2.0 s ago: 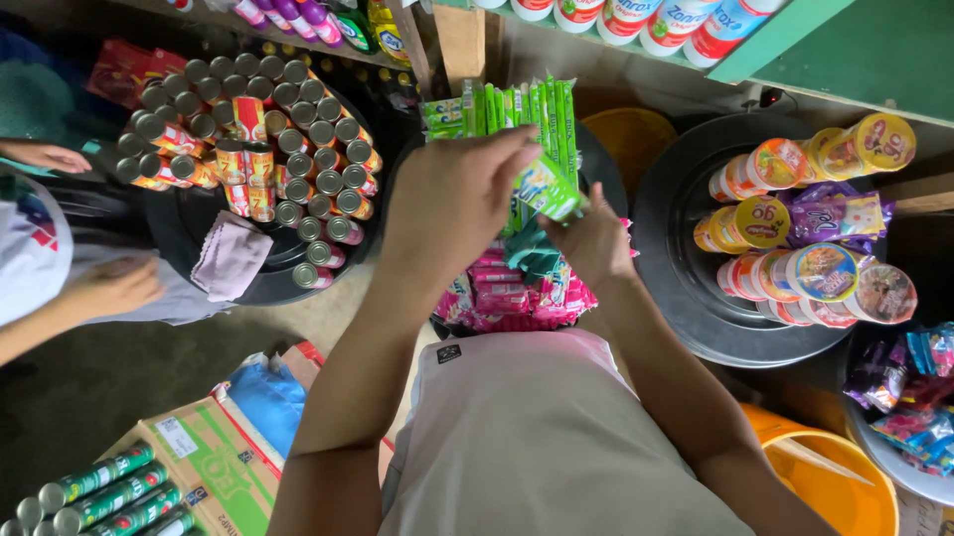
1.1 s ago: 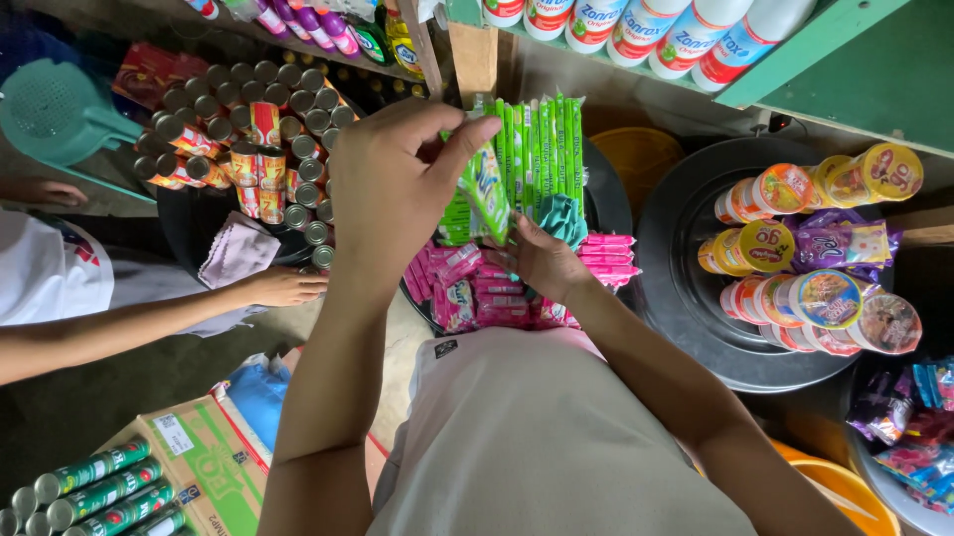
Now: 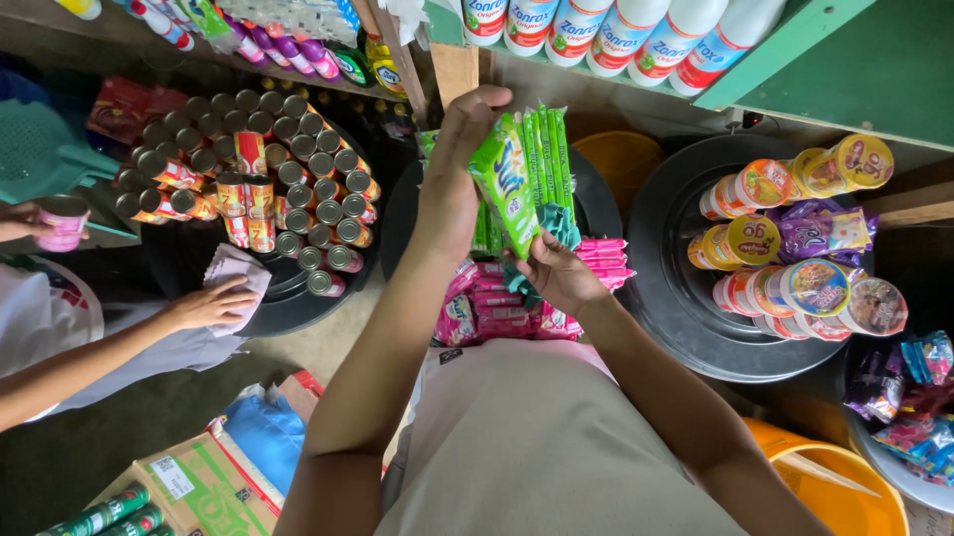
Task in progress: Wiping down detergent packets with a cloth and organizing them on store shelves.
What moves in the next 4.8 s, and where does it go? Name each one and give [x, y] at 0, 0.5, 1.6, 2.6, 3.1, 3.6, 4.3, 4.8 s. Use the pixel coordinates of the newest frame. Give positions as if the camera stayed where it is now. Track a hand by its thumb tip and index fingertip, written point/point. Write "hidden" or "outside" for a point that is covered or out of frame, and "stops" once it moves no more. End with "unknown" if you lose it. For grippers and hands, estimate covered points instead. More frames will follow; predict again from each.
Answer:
long green Surf detergent packet: [508, 182] [526, 122] outside outside outside outside outside hidden
teal cloth: [552, 232] [552, 232] [552, 232] [552, 232] [552, 232] [552, 232] [552, 232] [537, 212]
left hand: [480, 118]/[503, 103] [520, 118]/[507, 66] outside outside outside outside [452, 96]/[474, 95] [488, 213]/[466, 186]
right hand: [539, 239]/[520, 226] [573, 212]/[553, 197] [583, 173]/[623, 63] outside outside outside outside [527, 207]/[551, 158]

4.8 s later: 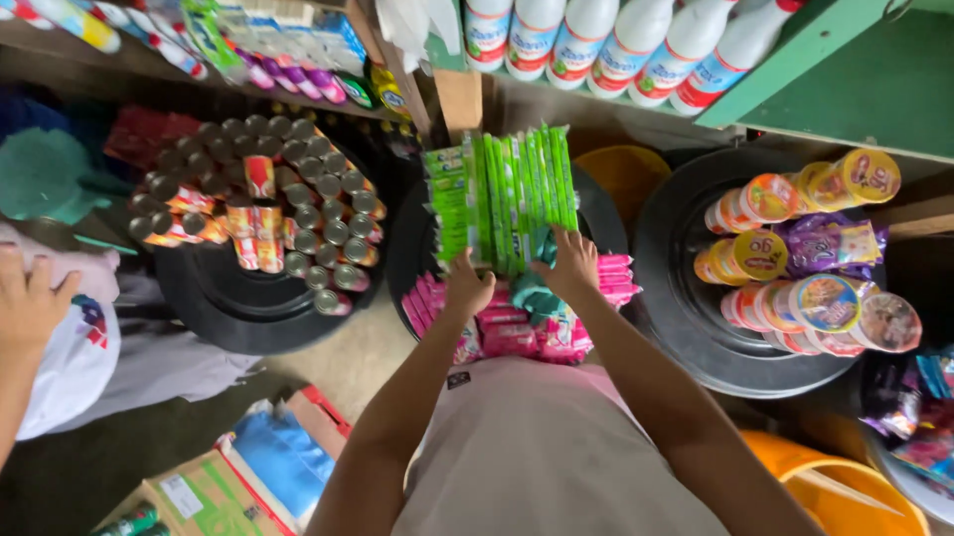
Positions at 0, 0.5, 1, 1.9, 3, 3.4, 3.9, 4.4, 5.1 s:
teal cloth: [540, 280] [620, 284] [637, 307] [560, 287] [588, 306] [570, 305] [553, 233] [601, 173] [599, 191]
long green Surf detergent packet: [480, 201] [472, 210] [466, 211] [449, 280] [454, 285] [453, 272] [477, 227] [537, 191] [539, 204]
left hand: [489, 272]/[467, 245] [491, 266]/[461, 233] [474, 272]/[449, 238] [462, 317]/[454, 300] [457, 265]/[447, 269] [445, 257]/[448, 260] [466, 243]/[470, 225] [525, 219]/[535, 193] [533, 223]/[542, 203]
right hand: [529, 272]/[552, 223] [652, 274]/[641, 266] [678, 305]/[663, 293] [581, 276]/[566, 263] [608, 299]/[600, 282] [586, 291]/[573, 280] [531, 216]/[543, 175] [584, 167]/[597, 151] [588, 189]/[584, 165]

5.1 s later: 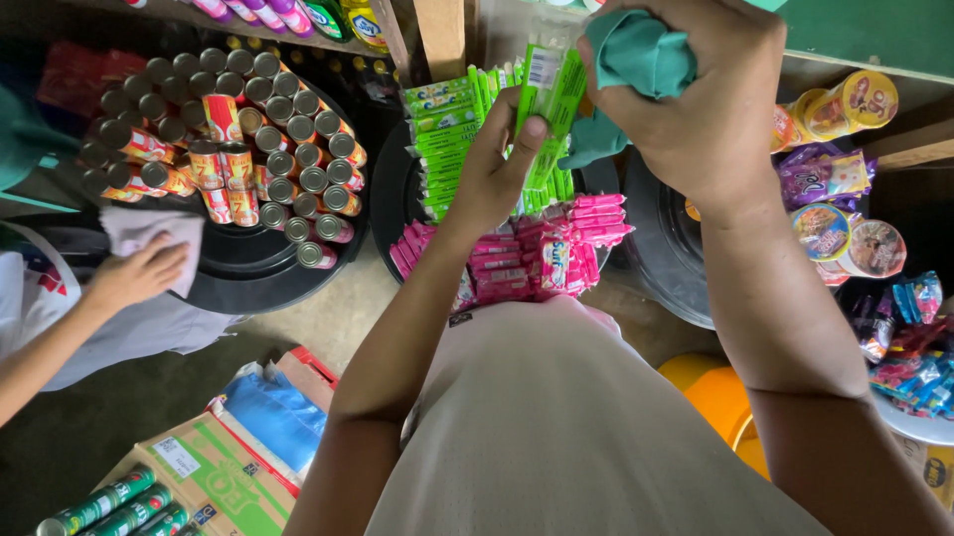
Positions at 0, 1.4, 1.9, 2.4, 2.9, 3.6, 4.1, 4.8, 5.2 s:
teal cloth: [629, 71] [679, 95] [565, 147] [598, 88] [593, 94] [531, 124] [499, 153] [500, 241] [592, 131]
long green Surf detergent packet: [547, 104] [571, 151] [544, 167] [551, 186] [539, 178] [507, 181] [495, 98] [473, 103] [529, 120]
left hand: [541, 126]/[549, 104] [519, 177]/[567, 125] [512, 182]/[542, 169] [539, 167]/[571, 127] [530, 151]/[564, 112] [491, 122]/[527, 111] [464, 97]/[502, 76] [443, 76]/[449, 30] [551, 129]/[514, 63]
right hand: [617, 68]/[616, 33] [690, 21]/[696, 28] [543, 202]/[532, 147] [583, 129]/[602, 49] [597, 143]/[610, 59] [525, 168]/[527, 111] [491, 208]/[480, 141] [503, 274]/[480, 231] [610, 118]/[608, 78]

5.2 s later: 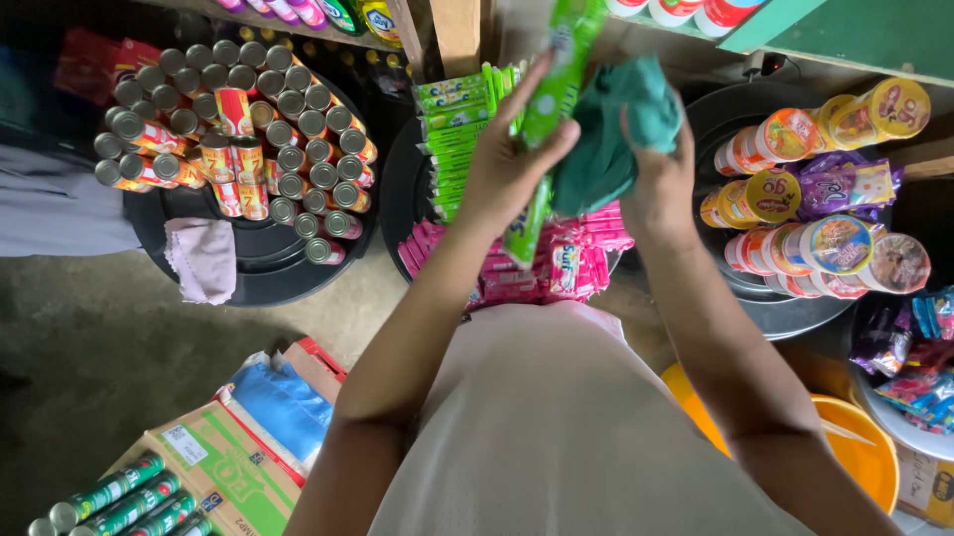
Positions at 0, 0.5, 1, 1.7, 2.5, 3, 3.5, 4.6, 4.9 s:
teal cloth: [614, 131] [660, 99] [655, 98] [603, 58] [668, 153] [751, 118] [762, 183] [904, 192] [831, 371]
long green Surf detergent packet: [550, 116] [586, 133] [573, 143] [566, 175] [527, 175] [591, 171] [609, 222] [694, 157] [698, 75]
left hand: [573, 127]/[538, 56] [592, 167]/[574, 73] [535, 147]/[562, 96] [543, 176]/[567, 132] [510, 187]/[523, 141] [532, 221]/[586, 151] [534, 256]/[611, 219] [602, 143]/[652, 158] outside
right hand: [634, 118]/[634, 77] [624, 78]/[632, 51] [617, 92]/[627, 62] [594, 92]/[605, 7] [664, 127]/[659, 125] [687, 91]/[717, 28] [721, 207]/[729, 134] [834, 206]/[919, 95] [788, 311]/[882, 249]

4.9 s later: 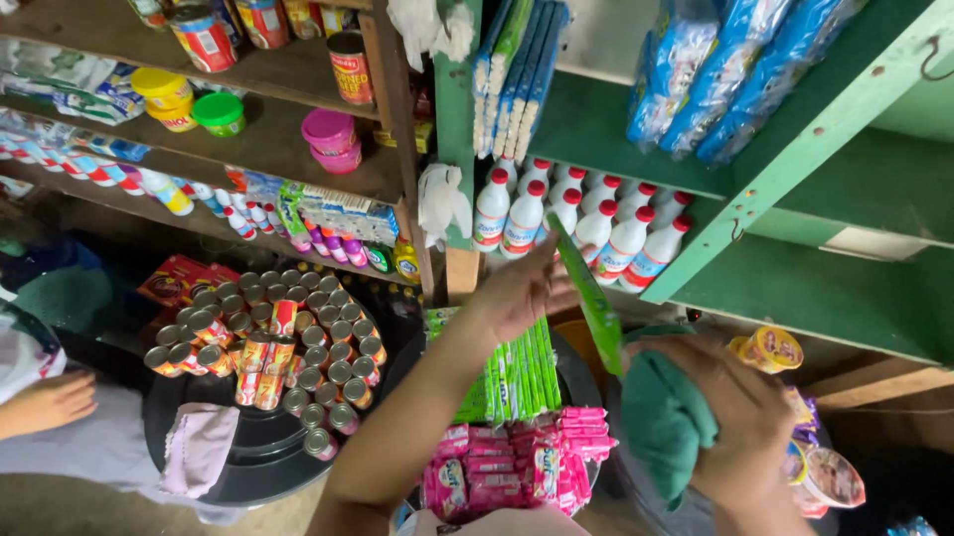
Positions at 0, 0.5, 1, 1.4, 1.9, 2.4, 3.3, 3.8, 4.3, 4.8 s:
teal cloth: [665, 417] [590, 305] [569, 244] [547, 215] [538, 182] [530, 168] [535, 79] [536, 81] [534, 80] [564, 161]
long green Surf detergent packet: [586, 295] [537, 164] [527, 138] [513, 115] [502, 89] [495, 73] [486, 51] [489, 40] [488, 38] hidden
left hand: [547, 237]/[572, 245] [527, 103]/[528, 100] [495, 101]/[504, 99] [475, 125]/[494, 118] [508, 174]/[492, 122] [474, 146]/[478, 123] [466, 110]/[455, 106] [475, 88]/[461, 85] [480, 98]/[476, 91] [487, 199]/[481, 197]
right hand: [641, 392]/[651, 344] [570, 299]/[583, 251] [568, 206]/[574, 201] [550, 171]/[556, 176] [524, 142]/[529, 142] [519, 117]/[514, 96] [512, 50]/[513, 33] [511, 48]/[511, 18] [510, 50]/[511, 17] [564, 107]/[567, 106]

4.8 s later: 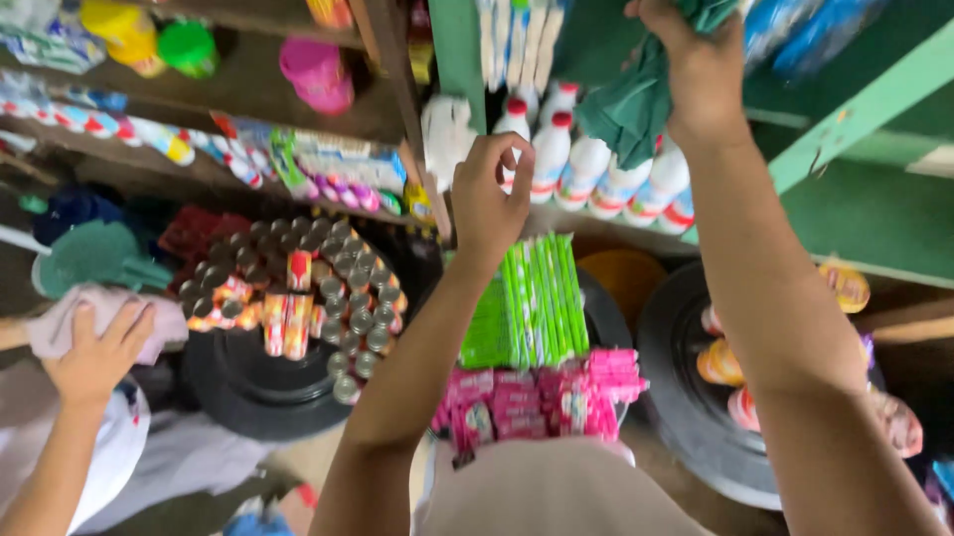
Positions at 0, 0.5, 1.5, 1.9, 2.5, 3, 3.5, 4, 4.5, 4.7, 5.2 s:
teal cloth: [641, 92] [589, 351] [579, 320] [592, 313] [550, 332] [580, 297] [608, 276] [599, 278] [601, 279] [615, 264] [604, 280]
long green Surf detergent packet: [514, 305] [512, 287] [545, 319] [552, 328] [570, 312] [580, 327] [585, 323] [584, 316] [591, 320] [611, 306] [618, 280]
left hand: [532, 155]/[526, 153] [525, 318]/[502, 306] [516, 374]/[517, 342] [510, 324]/[542, 310] [537, 316]/[563, 309] [565, 330]/[583, 314] [575, 328]/[584, 297] [569, 322]/[576, 294] [585, 332]/[590, 297] [599, 345]/[596, 303] [604, 365]/[588, 303]
right hand: [648, 7]/[652, 4] [606, 309]/[591, 315] [576, 288]/[549, 292] [570, 295]/[560, 283] [560, 357]/[538, 291] [577, 283]/[585, 253] [600, 275]/[646, 238] [594, 277]/[643, 242] [605, 278]/[658, 242] [633, 258]/[683, 228] [617, 277]/[650, 238]

